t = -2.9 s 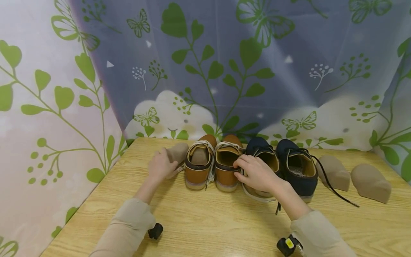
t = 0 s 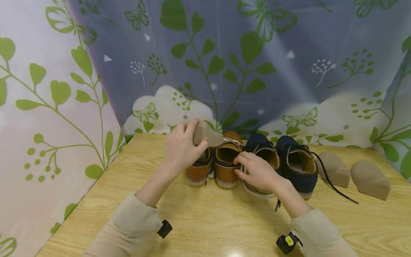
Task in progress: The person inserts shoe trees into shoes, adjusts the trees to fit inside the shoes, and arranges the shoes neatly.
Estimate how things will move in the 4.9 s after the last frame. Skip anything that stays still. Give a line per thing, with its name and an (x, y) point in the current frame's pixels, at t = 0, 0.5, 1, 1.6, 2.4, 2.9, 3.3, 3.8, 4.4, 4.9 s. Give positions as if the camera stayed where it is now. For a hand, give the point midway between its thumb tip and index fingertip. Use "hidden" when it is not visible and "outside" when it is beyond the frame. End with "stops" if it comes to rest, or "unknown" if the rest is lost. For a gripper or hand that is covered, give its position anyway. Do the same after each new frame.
beige shoe tree: (207, 135) (211, 140) (214, 145) (220, 149) (224, 151) (227, 151) stops
left hand: (202, 130) (206, 134) (208, 139) (216, 142) (222, 145) (224, 147) (225, 148) (228, 148) stops

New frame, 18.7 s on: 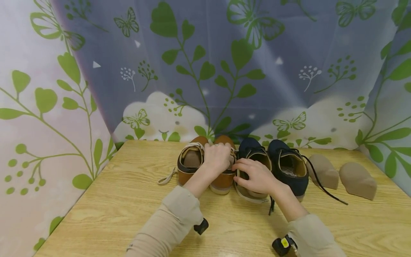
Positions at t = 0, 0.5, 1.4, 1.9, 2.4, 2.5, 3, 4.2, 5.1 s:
left hand: (227, 153) (225, 152) (226, 151) (225, 150) (227, 150) (227, 150) (226, 150) (236, 161) (248, 173)
right hand: (232, 172) (232, 172) (232, 172) (232, 173) (232, 173) (232, 173) (231, 172) (258, 167) (303, 155)

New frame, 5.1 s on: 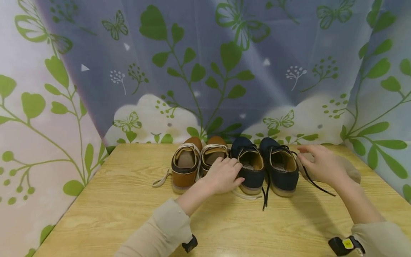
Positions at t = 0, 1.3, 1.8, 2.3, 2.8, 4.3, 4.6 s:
beige shoe tree: (306, 161) (310, 164) (311, 164) (314, 166) (319, 159) (306, 144) (296, 144)
right hand: (292, 151) (308, 169) (309, 170) (313, 166) (324, 156) (312, 140) (304, 140)

